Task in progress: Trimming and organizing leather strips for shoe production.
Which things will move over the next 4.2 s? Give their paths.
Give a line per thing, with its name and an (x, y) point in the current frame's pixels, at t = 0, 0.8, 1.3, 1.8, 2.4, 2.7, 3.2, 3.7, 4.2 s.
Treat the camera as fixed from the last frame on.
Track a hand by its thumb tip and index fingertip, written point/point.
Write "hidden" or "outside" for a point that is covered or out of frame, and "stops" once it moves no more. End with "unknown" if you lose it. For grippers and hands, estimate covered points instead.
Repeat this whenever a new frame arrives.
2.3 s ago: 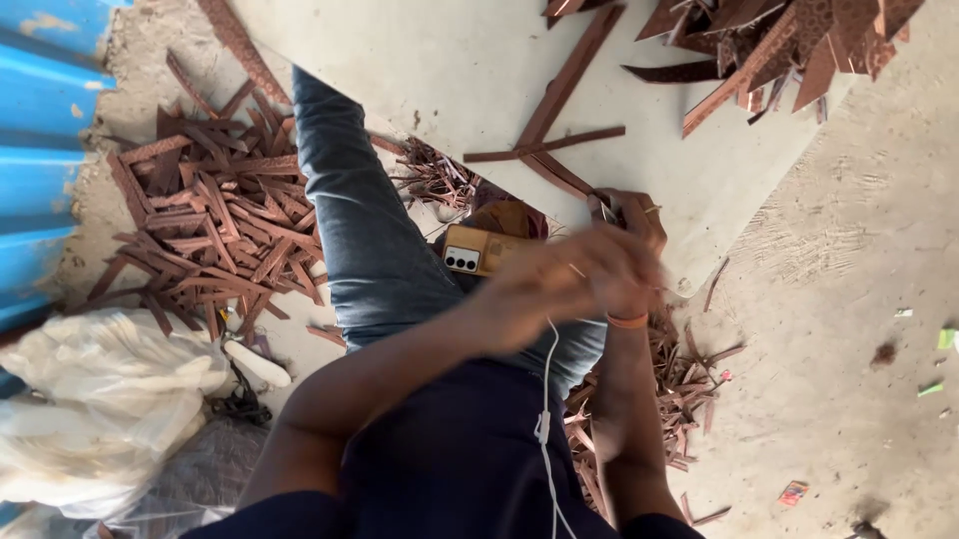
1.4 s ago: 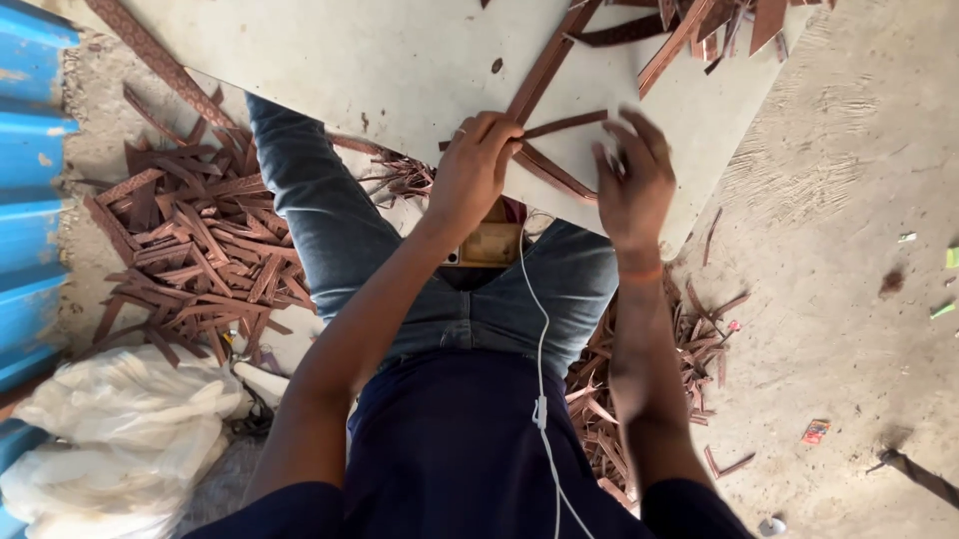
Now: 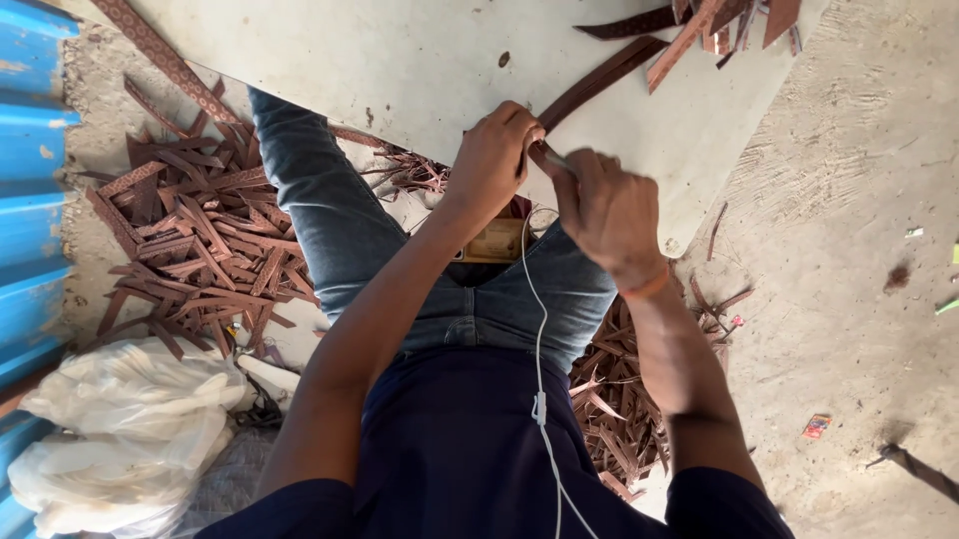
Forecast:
small metal thread snips with red handle: (557, 159) (559, 152) (562, 149) (555, 143) (555, 150) (550, 148) (556, 144) (560, 155) (536, 178)
brown V-shaped leather strap: (560, 109) (562, 107) (563, 105) (559, 102) (563, 111) (561, 110) (562, 109) (563, 117) (532, 133)
thin brown leather strip: (524, 148) (525, 149) (516, 148) (525, 151) (516, 150) (512, 139) (515, 151) (487, 112) hidden
left hand: (537, 132)/(532, 132) (537, 148)/(534, 135) (524, 129)/(531, 127) (530, 141)/(530, 136) (524, 133)/(530, 127) (524, 127)/(526, 127) (522, 133)/(526, 130) (466, 112)/(482, 112) (429, 186)/(432, 182)
right hand: (558, 158)/(573, 169) (552, 152)/(572, 167) (558, 153)/(574, 159) (554, 147)/(569, 157) (547, 148)/(576, 165) (543, 150)/(572, 165) (549, 145)/(572, 152) (552, 158)/(570, 160) (512, 187)/(527, 177)

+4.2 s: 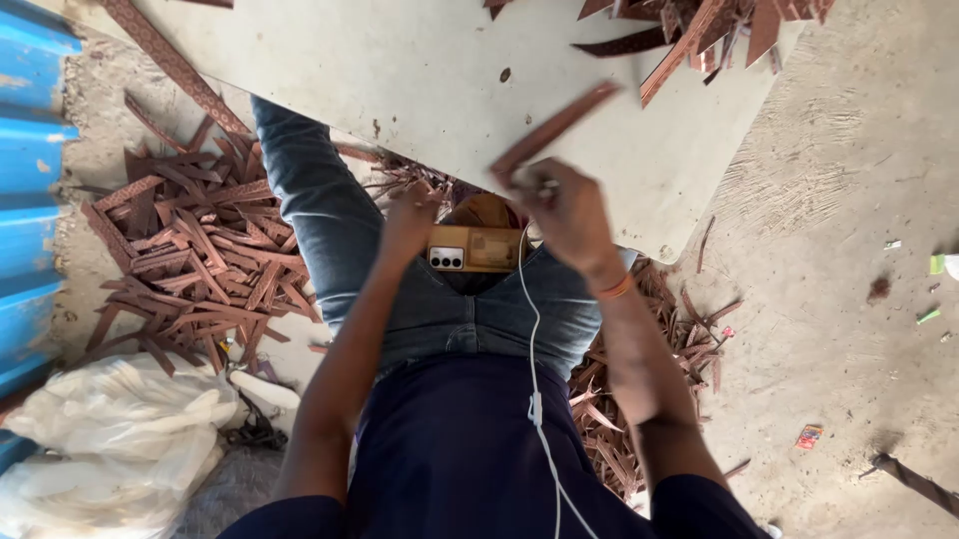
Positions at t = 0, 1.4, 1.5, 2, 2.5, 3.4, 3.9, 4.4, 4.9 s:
small metal thread snips with red handle: (535, 186) (620, 186) (606, 165) (597, 158) (615, 173) (582, 171) (571, 166) (581, 165) (572, 162)
brown V-shaped leather strap: hidden (566, 105) (564, 106) (565, 127) (595, 136) (583, 132) (581, 128) (586, 128) (576, 132)
thin brown leather strip: hidden (568, 102) (565, 103) (546, 151) (555, 151) (545, 168) stops
left hand: (430, 197)/(433, 193) (545, 148)/(541, 108) (541, 149)/(541, 114) (550, 169)/(545, 139) (566, 167)/(568, 145) (545, 156)/(549, 153) (549, 164)/(550, 152) (544, 159)/(552, 151) (549, 185)/(554, 161)
right hand: (512, 195)/(527, 186) (594, 183)/(599, 172) (587, 155)/(592, 138) (576, 162)/(598, 162) (575, 172)/(576, 183) (581, 170)/(593, 172) (562, 167)/(582, 177) (574, 164)/(591, 174) (576, 166)/(589, 179)

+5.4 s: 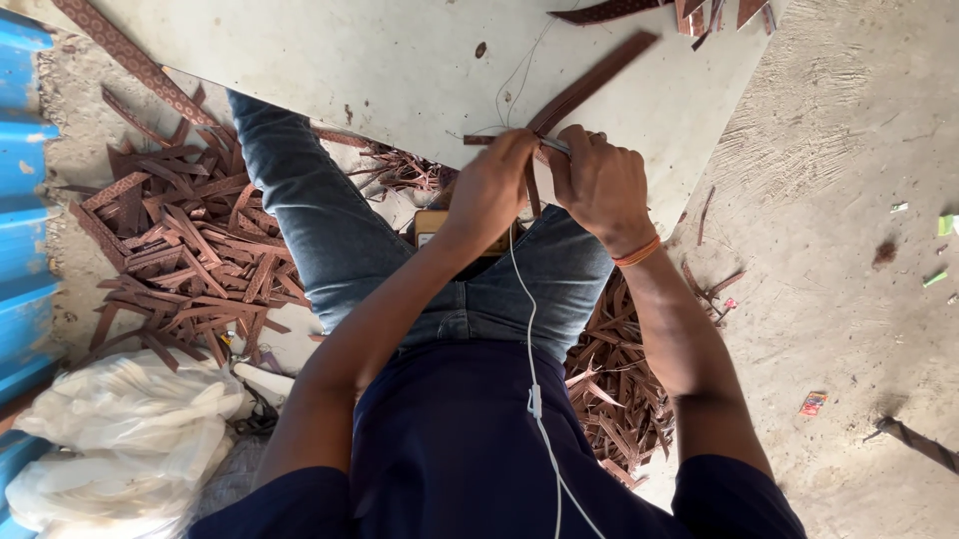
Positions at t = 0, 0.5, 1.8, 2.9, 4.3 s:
small metal thread snips with red handle: (554, 145) (553, 151) (545, 141) (533, 139) (532, 136)
thin brown leather strip: (526, 154) (518, 151) (510, 149) (497, 136) (486, 132)
left hand: (521, 158)/(528, 141) (518, 149)/(524, 134) (511, 157)/(518, 132) (505, 133)/(507, 126) (483, 119)/(496, 128)

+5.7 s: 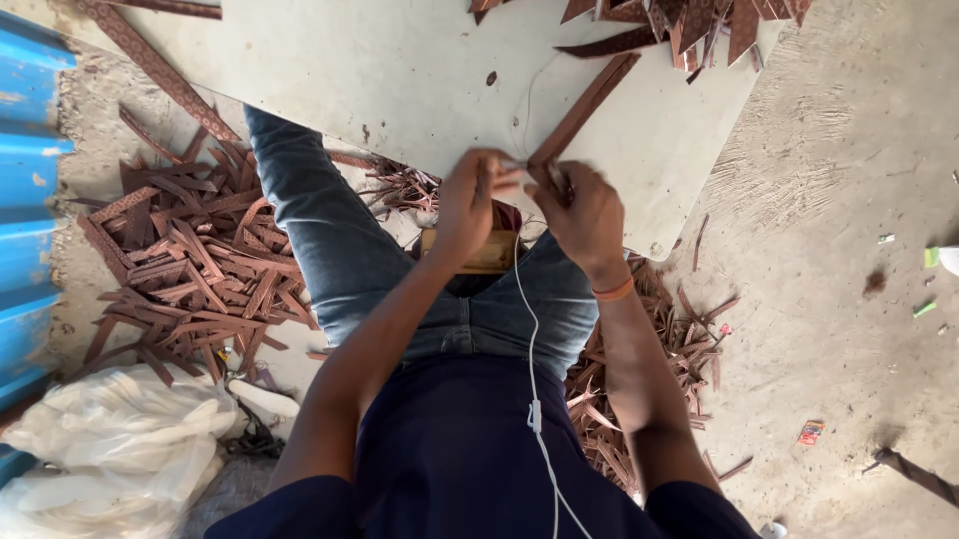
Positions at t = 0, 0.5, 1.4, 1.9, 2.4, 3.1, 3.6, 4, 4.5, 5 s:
small metal thread snips with red handle: (545, 177) (595, 213) (590, 150) (607, 162) (614, 159) (591, 217) (630, 191) (606, 177) (608, 155) (613, 181)
brown V-shaped leather strap: (559, 139) (589, 171) hidden hidden hidden hidden hidden hidden hidden hidden
thin brown leather strip: (484, 180) (323, 160) hidden hidden hidden hidden hidden hidden hidden hidden
brown V-shaped leather strap: hidden hidden hidden hidden hidden (537, 140) (567, 116) (572, 121) (565, 124) (562, 130)
thin brown leather strip: hidden hidden hidden hidden hidden (564, 167) (567, 144) (567, 149) (556, 155) (552, 165)
left hand: (487, 157)/(501, 158) (325, 156)/(350, 154) (486, 17)/(483, 40) unknown
right hand: (529, 188)/(562, 171) (545, 224)/(553, 223) (564, 142)/(566, 132) (585, 149)/(586, 146) (592, 140)/(590, 142) (567, 228)/(569, 218) (602, 179)/(614, 159) (580, 169)/(575, 168) (583, 150)/(590, 155) (581, 173)/(585, 173)

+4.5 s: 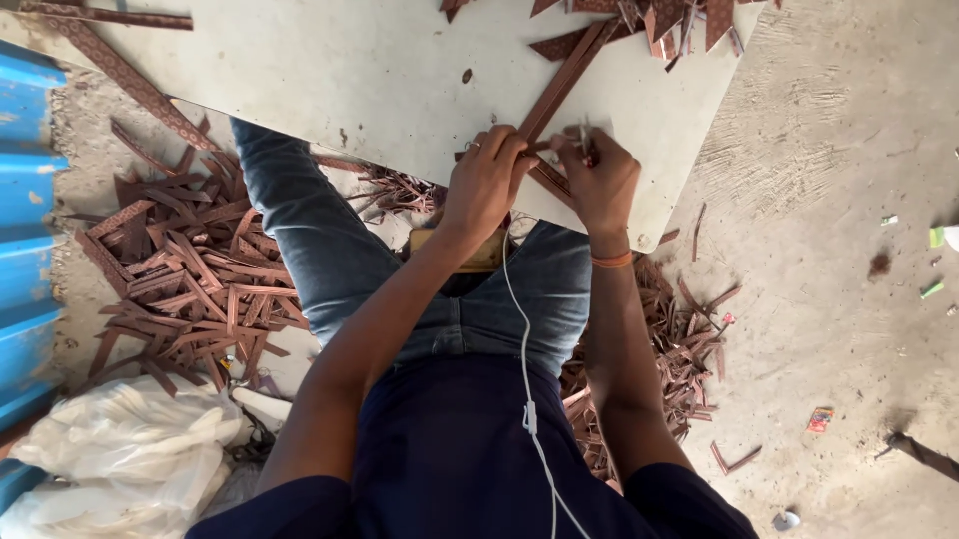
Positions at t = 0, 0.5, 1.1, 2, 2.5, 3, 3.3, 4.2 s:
small metal thread snips with red handle: (586, 145) (590, 171) (553, 168) (547, 170) (548, 168) (559, 175) (548, 169) (536, 161)
brown V-shaped leather strap: (539, 117) (538, 123) (543, 125) (547, 129) (547, 129) (550, 134) (548, 134) (547, 127)
thin brown leather strip: (533, 148) (530, 159) (513, 164) (506, 163) (507, 167) (502, 169) (509, 167) (488, 149)
left hand: (536, 161)/(520, 151) (540, 165)/(518, 145) (523, 144)/(520, 146) (518, 151)/(515, 155) (522, 154)/(517, 155) (515, 157)/(517, 153) (519, 157)/(519, 152) (508, 139)/(512, 148)
right hand: (561, 142)/(568, 146) (558, 164)/(563, 164) (540, 169)/(563, 172) (549, 175)/(560, 185) (552, 171)/(564, 172) (549, 171)/(564, 178) stops

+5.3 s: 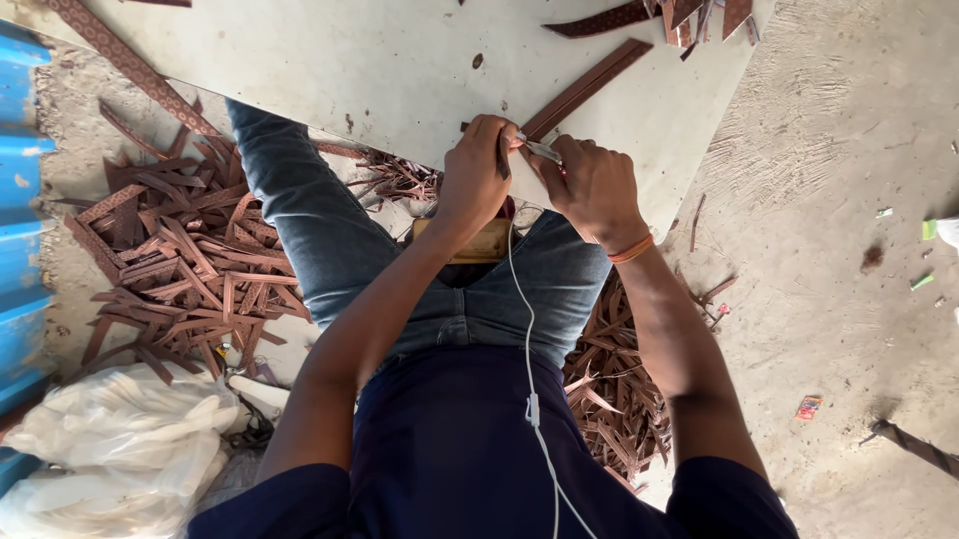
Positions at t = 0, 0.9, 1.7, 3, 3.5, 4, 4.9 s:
small metal thread snips with red handle: (542, 151) (537, 142) (527, 140) (527, 145) (595, 161) (596, 160) (564, 283)
brown V-shaped leather strap: (550, 115) (546, 111) (539, 109) (214, 281) hidden hidden hidden
left hand: (512, 134)/(507, 135) (516, 156)/(511, 140) (501, 144)/(496, 131) (449, 200)/(445, 208) unknown
right hand: (534, 158)/(562, 166) (531, 141)/(555, 155) (520, 140)/(545, 149) (493, 165)/(493, 137) (577, 144)/(571, 150) (578, 144)/(573, 149) (592, 234)/(567, 231)

